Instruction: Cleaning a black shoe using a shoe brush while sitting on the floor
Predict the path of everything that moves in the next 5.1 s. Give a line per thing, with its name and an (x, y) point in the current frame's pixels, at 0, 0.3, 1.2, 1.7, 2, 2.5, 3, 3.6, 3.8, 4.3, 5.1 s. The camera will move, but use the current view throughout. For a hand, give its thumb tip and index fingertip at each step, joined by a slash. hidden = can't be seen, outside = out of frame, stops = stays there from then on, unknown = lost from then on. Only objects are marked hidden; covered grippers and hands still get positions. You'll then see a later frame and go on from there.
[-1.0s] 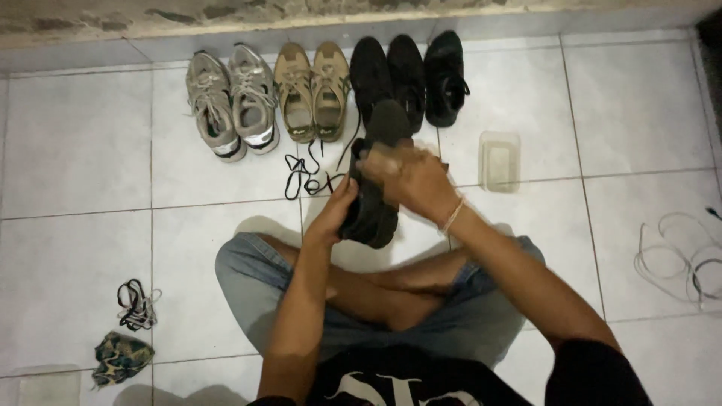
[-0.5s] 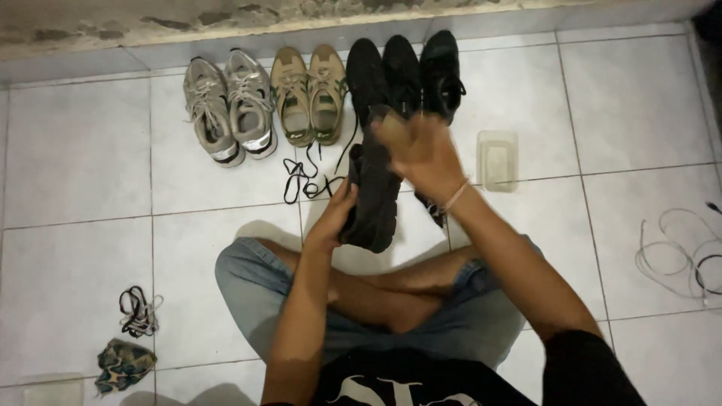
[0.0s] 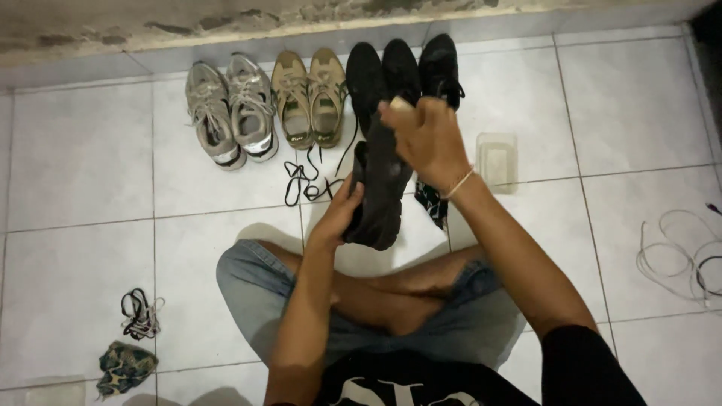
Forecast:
black shoe: (381, 180) (379, 173) (380, 168) (376, 159) (373, 165) (378, 165) (385, 163) (379, 175) (378, 176) (387, 168) (394, 175)
wooden shoe brush: (404, 114) (375, 201) (374, 211) (364, 216) (393, 131) (397, 140) (383, 198) (392, 148) (394, 152) (388, 180) (382, 195)
left hand: (366, 178)/(361, 164) (363, 177)/(358, 161) (360, 176)/(358, 157) (356, 167)/(352, 153) (358, 168)/(354, 151) (364, 170)/(361, 150) (366, 175)/(364, 154) (362, 180)/(358, 157) (365, 182)/(359, 155) (368, 182)/(362, 152) (358, 181)/(368, 157)
right hand: (388, 144)/(386, 126) (375, 202)/(380, 196) (371, 204)/(378, 192) (349, 209)/(366, 205) (376, 158)/(391, 141) (392, 155)/(402, 139) (379, 208)/(402, 206) (383, 147)/(408, 158) (386, 166)/(384, 150) (383, 186)/(393, 178) (383, 201)/(392, 195)

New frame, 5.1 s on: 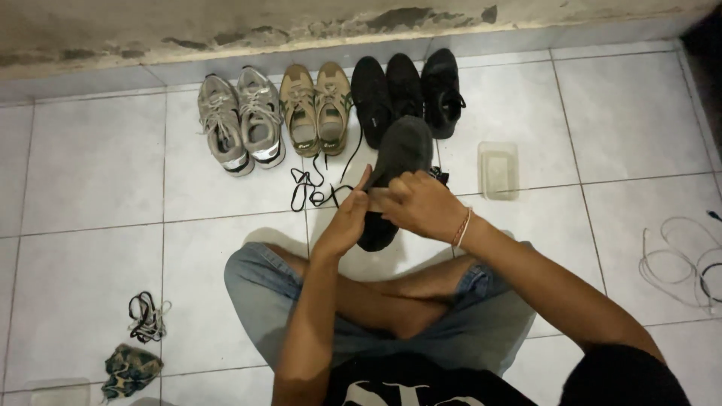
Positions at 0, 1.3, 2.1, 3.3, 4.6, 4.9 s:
black shoe: (394, 180) (383, 183) (381, 187) (384, 186) (374, 170) (362, 163)
wooden shoe brush: (381, 200) (386, 179) (399, 130) (405, 131) (388, 218) (389, 168)
left hand: (358, 186)/(368, 163) (364, 188)/(359, 166) (364, 188)/(359, 173) (367, 193)/(363, 169) (360, 185)/(362, 171) (370, 176)/(366, 169)
right hand: (383, 206)/(392, 200) (387, 188)/(393, 179) (392, 149)/(402, 136) (399, 152)/(405, 139) (365, 219)/(383, 210) (378, 168)/(382, 141)

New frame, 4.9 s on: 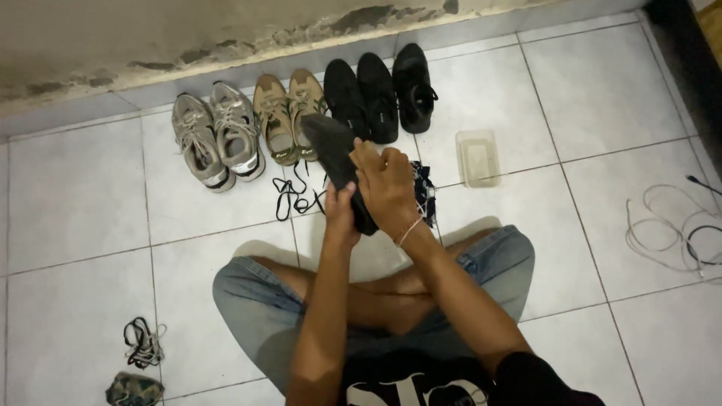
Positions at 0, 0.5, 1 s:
wooden shoe brush: (365, 171) (383, 189) (404, 183)
left hand: (350, 181)/(347, 174) (337, 156)/(328, 161) (315, 175)/(341, 159)
right hand: (354, 172)/(356, 145) (373, 197)/(384, 186) (395, 193)/(406, 165)

